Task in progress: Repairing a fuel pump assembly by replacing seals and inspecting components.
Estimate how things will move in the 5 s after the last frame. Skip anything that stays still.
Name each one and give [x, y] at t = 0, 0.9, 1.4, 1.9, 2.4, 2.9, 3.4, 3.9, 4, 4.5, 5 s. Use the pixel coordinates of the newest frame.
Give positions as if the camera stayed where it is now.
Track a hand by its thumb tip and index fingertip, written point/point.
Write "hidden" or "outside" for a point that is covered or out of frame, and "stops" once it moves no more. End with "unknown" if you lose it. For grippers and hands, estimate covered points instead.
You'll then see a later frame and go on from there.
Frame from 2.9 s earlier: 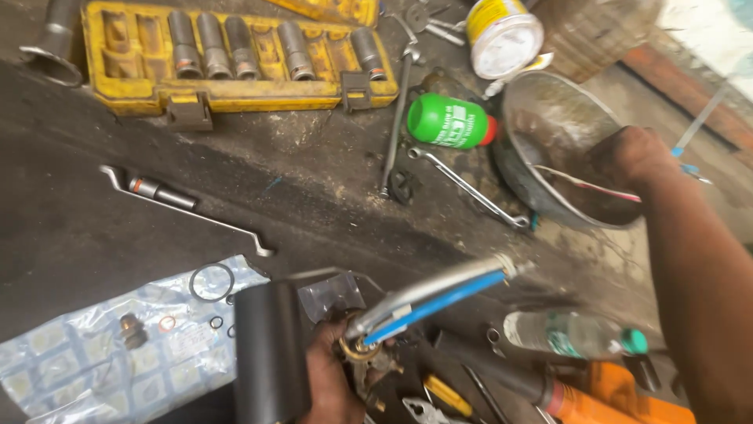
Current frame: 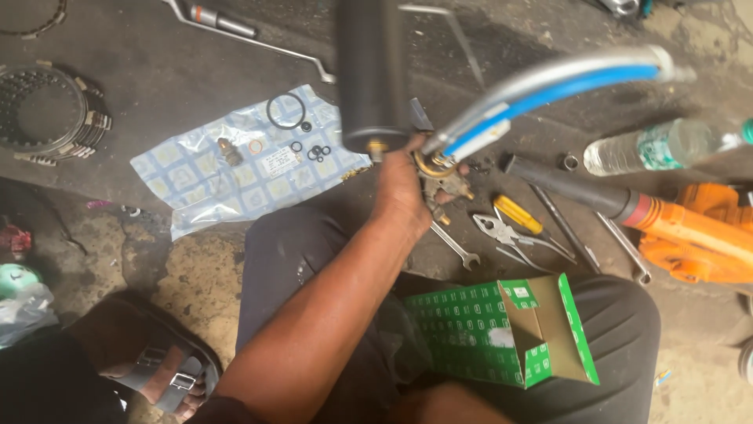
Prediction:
thin metal pick: hidden [481, 162] [487, 163] [490, 161] [490, 143] [486, 149] [490, 141] [492, 142] [493, 142] [495, 143] [485, 150]
left hand: [420, 135]/[448, 138] [442, 135]/[456, 142] [443, 135]/[456, 146] [444, 132]/[456, 141] [440, 126]/[445, 130] [438, 124]/[443, 127] [436, 124]/[443, 127] [437, 123]/[436, 124] [436, 123]/[437, 124] [442, 124]/[445, 127] [436, 124]/[441, 125]

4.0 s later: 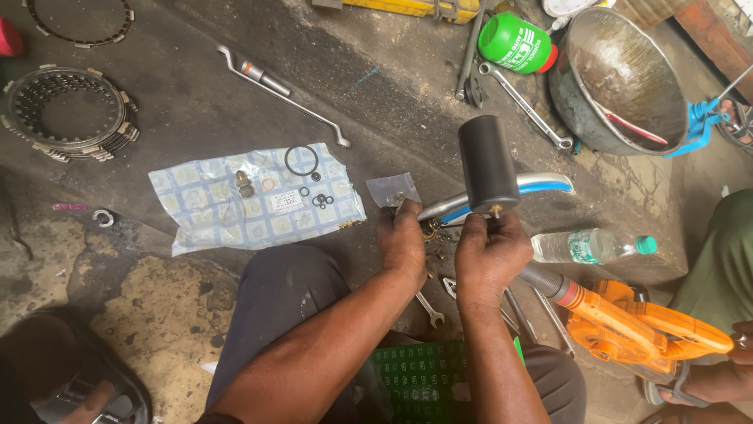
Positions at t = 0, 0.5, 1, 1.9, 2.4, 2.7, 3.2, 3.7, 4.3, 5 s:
thin metal pick: [461, 226] [463, 227] [454, 231] [457, 227] [457, 230] [457, 230] [459, 230] [461, 229] [452, 230] [442, 230]
right hand: [478, 217]/[479, 210] [480, 220]/[489, 209] [472, 227]/[480, 221] [476, 227]/[480, 225] [472, 225]/[473, 223] [482, 220]/[484, 223] [477, 229]/[487, 218] [479, 233]/[478, 229] [469, 222]/[472, 215] [456, 231]/[455, 226]

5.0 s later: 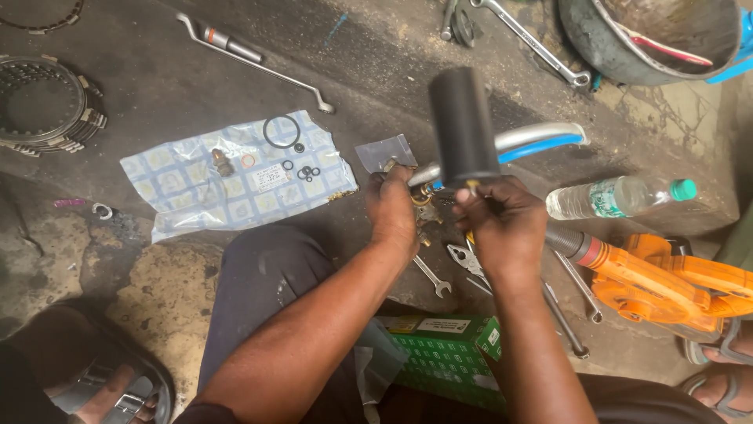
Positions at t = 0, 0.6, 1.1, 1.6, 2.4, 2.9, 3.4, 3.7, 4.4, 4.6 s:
right hand: [461, 197]/[461, 192] [472, 190]/[480, 186] [464, 193]/[463, 185] [472, 185]/[477, 181] [465, 197]/[464, 189] [468, 183]/[468, 179] [466, 182]/[472, 178] [465, 183]/[470, 173] [463, 198]/[461, 187] [466, 187]/[466, 186]

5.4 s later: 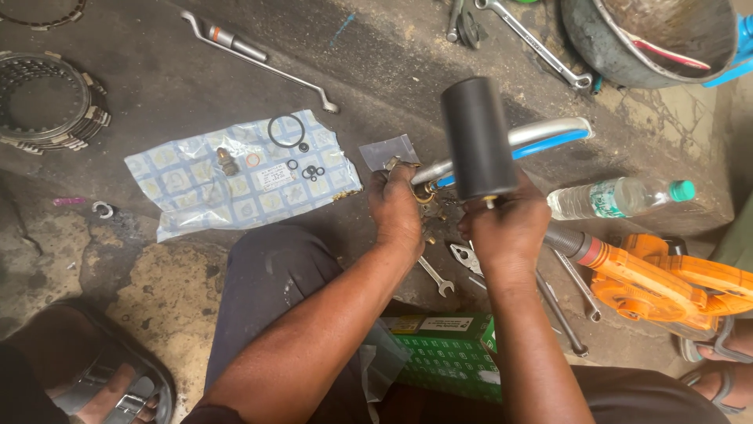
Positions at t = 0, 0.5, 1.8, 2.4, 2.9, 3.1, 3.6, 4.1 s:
right hand: [476, 188]/[480, 181] [464, 192]/[469, 197] [466, 192]/[471, 191] [466, 176]/[466, 175] [476, 178]/[477, 175] [487, 185]/[489, 178] [481, 193]/[486, 184] [481, 190]/[494, 187]

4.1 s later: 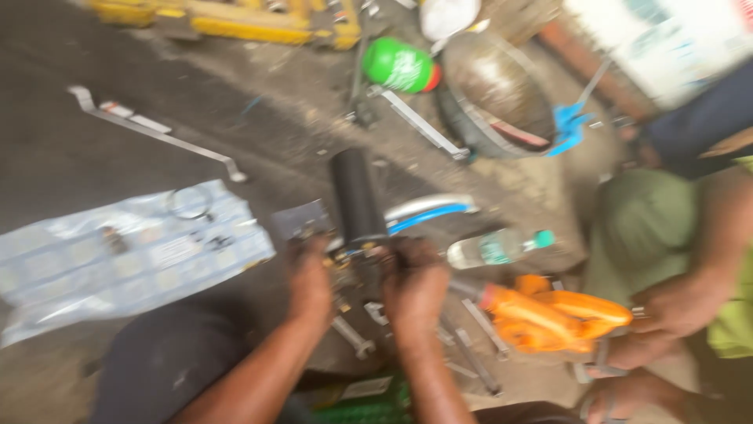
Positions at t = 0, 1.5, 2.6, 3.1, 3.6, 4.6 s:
thin metal pick: hidden hidden [407, 287] [385, 288] [375, 289] [377, 285]
left hand: [323, 237]/[309, 235] [327, 248]/[339, 253] [331, 258]/[338, 261] [341, 272]/[354, 276] [341, 272]/[345, 273] [336, 270]/[344, 271]
right hand: [379, 249]/[390, 245] [384, 265]/[385, 259] [426, 305]/[420, 292] [401, 295]/[390, 280] [399, 301]/[385, 282] [389, 289]/[389, 278]

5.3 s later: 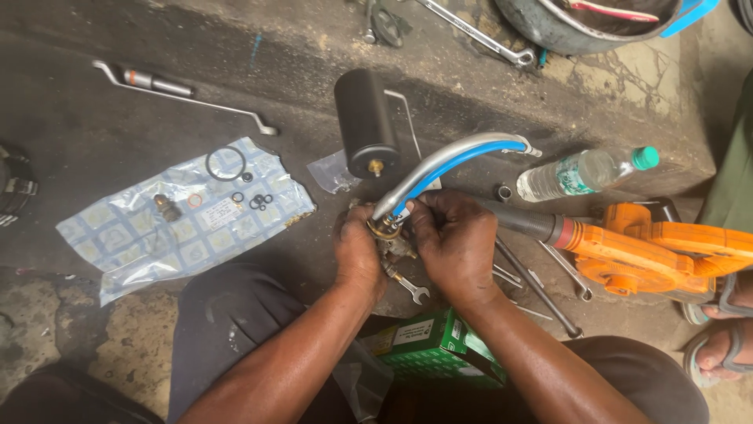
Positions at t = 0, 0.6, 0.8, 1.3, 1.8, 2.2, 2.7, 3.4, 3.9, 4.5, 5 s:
thin metal pick: [415, 222] [413, 220] [414, 229] [408, 222] [411, 222] [403, 225] [403, 226] [424, 224] [440, 223] [478, 175] [508, 161]
left hand: [368, 206]/[377, 207] [366, 206]/[379, 207] [368, 207]/[384, 209] [371, 209]/[388, 213] [367, 209]/[375, 208] [368, 209]/[377, 210] [371, 211]/[394, 218] [359, 205]/[364, 204] [373, 196]/[396, 203] [407, 196]/[438, 201] [429, 221]/[432, 194]
right hand: [415, 206]/[415, 206] [430, 224]/[427, 213] [432, 230]/[424, 214] [433, 223]/[419, 211] [433, 219]/[424, 209] [412, 225]/[406, 204] [421, 221]/[410, 212] [427, 213]/[423, 208] [464, 212]/[467, 203] [496, 183]/[503, 175] [534, 172]/[530, 173]

